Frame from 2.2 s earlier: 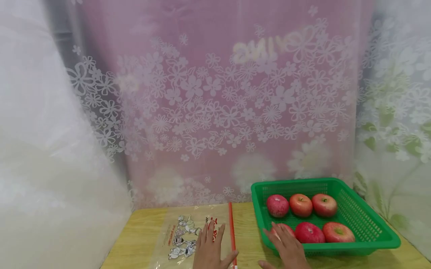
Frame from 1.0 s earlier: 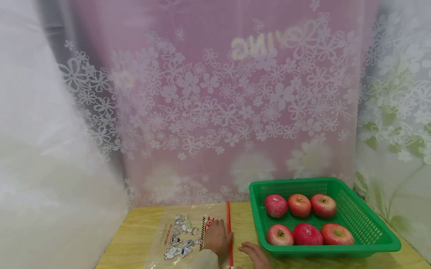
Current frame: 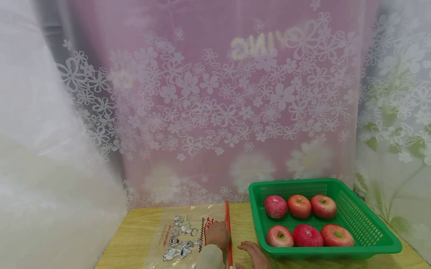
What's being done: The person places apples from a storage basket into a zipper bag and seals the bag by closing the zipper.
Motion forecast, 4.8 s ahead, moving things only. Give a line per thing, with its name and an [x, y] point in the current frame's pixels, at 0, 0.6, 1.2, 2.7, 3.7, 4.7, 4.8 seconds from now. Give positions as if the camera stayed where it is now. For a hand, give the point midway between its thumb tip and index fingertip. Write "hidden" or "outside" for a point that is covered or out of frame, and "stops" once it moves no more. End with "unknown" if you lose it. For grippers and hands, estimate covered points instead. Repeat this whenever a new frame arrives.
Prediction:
left hand: [229, 230] [223, 228] [219, 228] [222, 227] [216, 223] [203, 217] [204, 217]
right hand: [241, 253] [241, 250] [237, 244] [232, 227] [237, 229] stops

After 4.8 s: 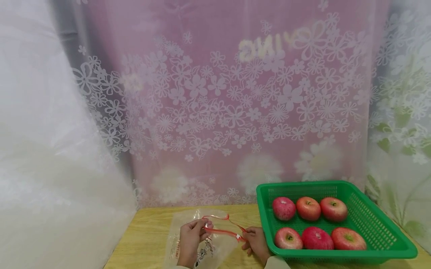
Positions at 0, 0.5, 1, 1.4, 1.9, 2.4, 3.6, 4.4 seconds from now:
left hand: [212, 217] [219, 220] [221, 222] [220, 221] [219, 220] stops
right hand: [246, 232] [244, 232] [243, 232] [243, 232] [244, 232] [244, 231] [240, 226] [237, 215]

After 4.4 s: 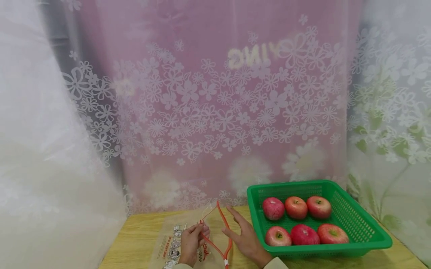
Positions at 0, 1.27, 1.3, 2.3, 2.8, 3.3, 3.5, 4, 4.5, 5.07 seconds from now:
right hand: [228, 215] [249, 200] [250, 199] [272, 197] [285, 197] [294, 196] [297, 197] [308, 197] [319, 199] [328, 202]

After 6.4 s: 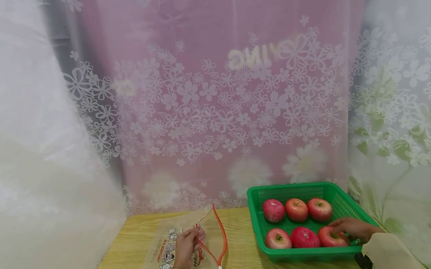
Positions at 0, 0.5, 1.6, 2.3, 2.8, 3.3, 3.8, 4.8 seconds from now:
red-yellow apple: [333, 238] [333, 237] [335, 238] [335, 235] [334, 232] [329, 228] [317, 226] [295, 225]

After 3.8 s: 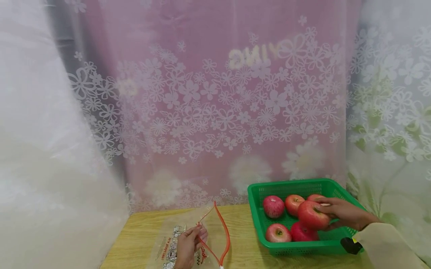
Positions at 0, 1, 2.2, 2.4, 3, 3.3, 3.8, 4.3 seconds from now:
red-yellow apple: [314, 215] [293, 213] [268, 220] [264, 221] [251, 227] [246, 228] [235, 230] [228, 235]
right hand: [318, 202] [296, 202] [272, 206] [268, 207] [255, 213] [249, 215] [239, 217] [231, 221]

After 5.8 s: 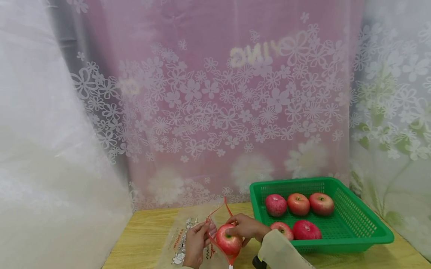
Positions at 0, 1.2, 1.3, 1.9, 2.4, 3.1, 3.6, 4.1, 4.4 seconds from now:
right hand: [229, 229] [255, 204] [263, 202] [282, 200] [293, 201] [303, 204] [306, 206] [307, 214] [307, 217]

